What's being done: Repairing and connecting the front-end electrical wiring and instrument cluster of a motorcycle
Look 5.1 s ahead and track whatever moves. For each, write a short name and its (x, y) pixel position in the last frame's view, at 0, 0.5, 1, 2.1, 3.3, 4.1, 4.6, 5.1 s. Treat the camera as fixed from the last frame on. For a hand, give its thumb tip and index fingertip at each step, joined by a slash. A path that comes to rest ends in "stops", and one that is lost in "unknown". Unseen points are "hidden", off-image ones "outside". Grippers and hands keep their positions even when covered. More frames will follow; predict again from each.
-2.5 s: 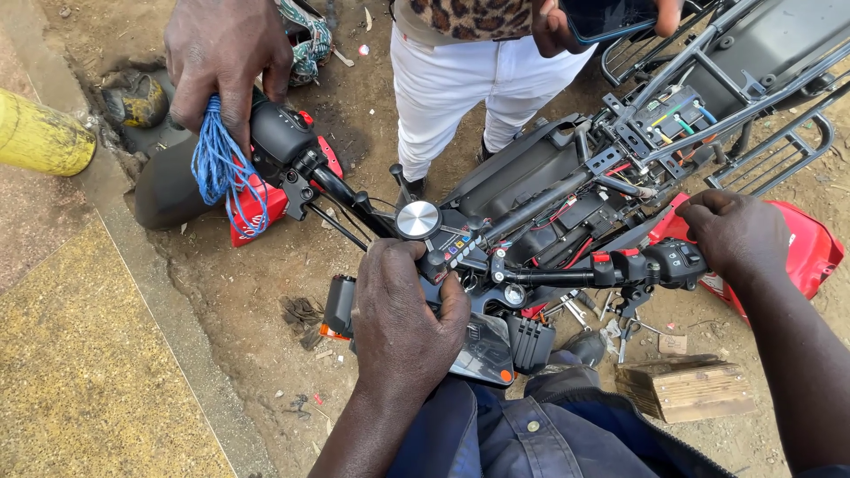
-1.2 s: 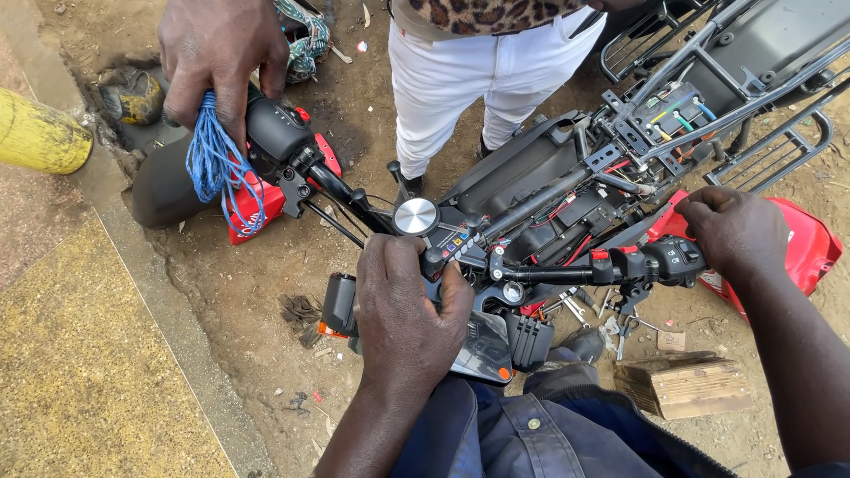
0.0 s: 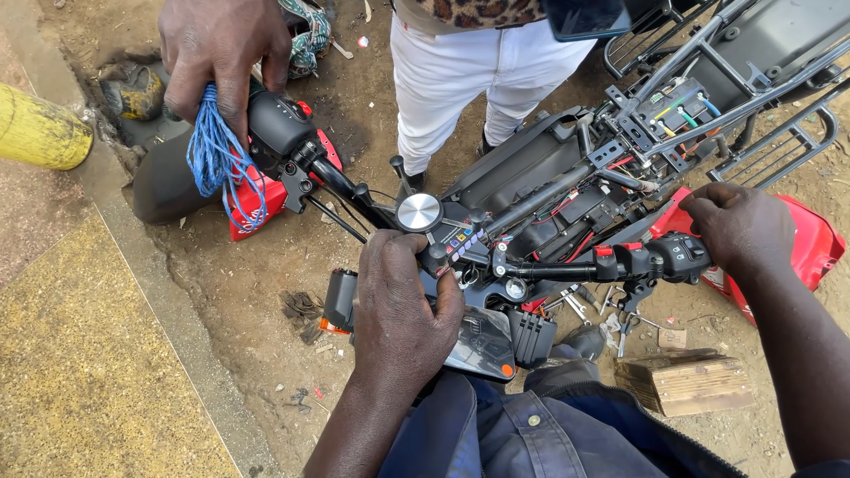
left hand: (443, 275)/(424, 246) (434, 278)/(420, 249) (432, 278)/(420, 246) (433, 277)/(419, 247) (434, 280)/(419, 248) (436, 281)/(421, 248) (436, 282)/(421, 249) (402, 296)/(415, 247)

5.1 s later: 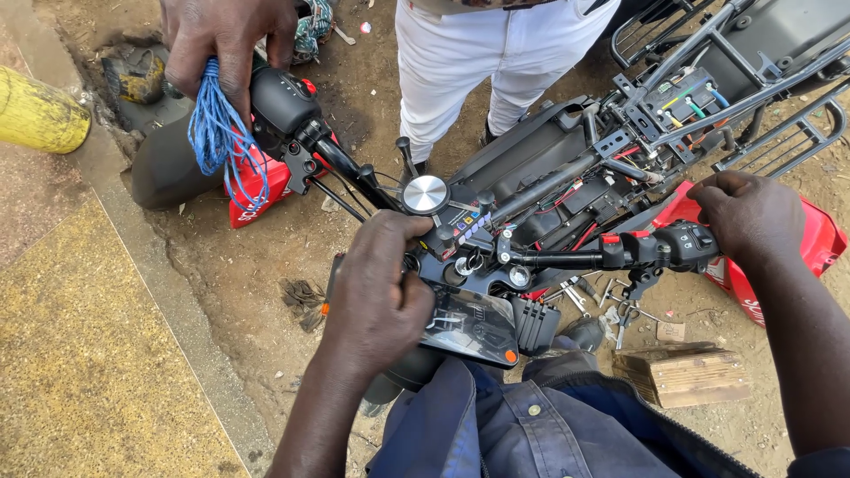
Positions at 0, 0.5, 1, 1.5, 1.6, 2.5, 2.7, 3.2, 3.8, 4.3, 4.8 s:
left hand: (407, 279)/(421, 230) (323, 168)/(283, 170) (361, 160)/(360, 174) (361, 160)/(361, 172) (361, 160)/(361, 173) (361, 158)/(361, 173) (362, 159)/(361, 173) (356, 165)/(354, 180) (355, 165)/(351, 180) (356, 166)/(351, 179) (360, 176)/(336, 187)
right hand: (703, 193)/(696, 196) (666, 177)/(653, 170) (492, 217)/(451, 178) (495, 217)/(450, 183) (493, 213)/(447, 177) (495, 217)/(452, 184) (490, 215)/(447, 181) (564, 166)/(542, 118) (588, 209)/(567, 193) (513, 280)/(489, 274) (506, 292)/(485, 287)

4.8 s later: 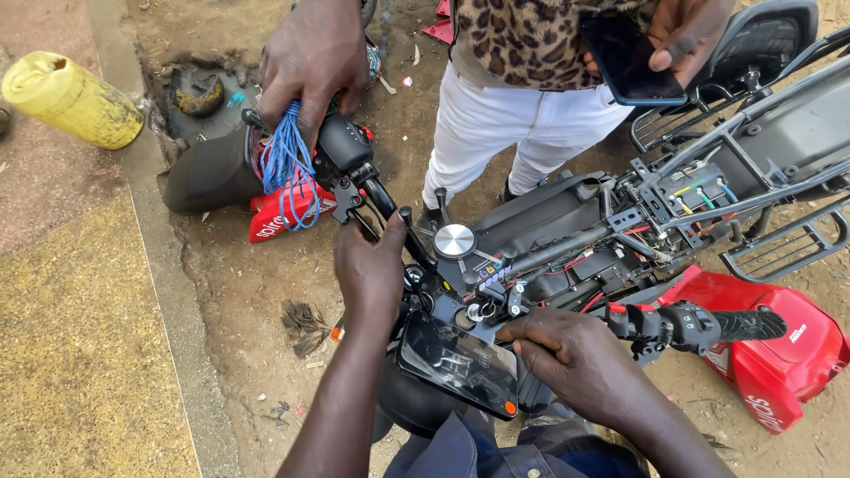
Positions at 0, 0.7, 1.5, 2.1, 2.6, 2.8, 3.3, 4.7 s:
left hand: (399, 216)/(373, 222) (434, 171)/(410, 190) (436, 158)/(414, 182) (436, 159)/(416, 182) (435, 160)/(415, 181) (436, 160)/(414, 183) (436, 160)/(414, 183) (435, 169)/(411, 179)
right hand: (519, 342)/(498, 335) (518, 270)/(491, 231) (516, 273)/(493, 241) (514, 272)/(490, 239) (513, 274)/(490, 237) (512, 274)/(489, 236) (498, 276)/(487, 232) (509, 277)/(484, 240)

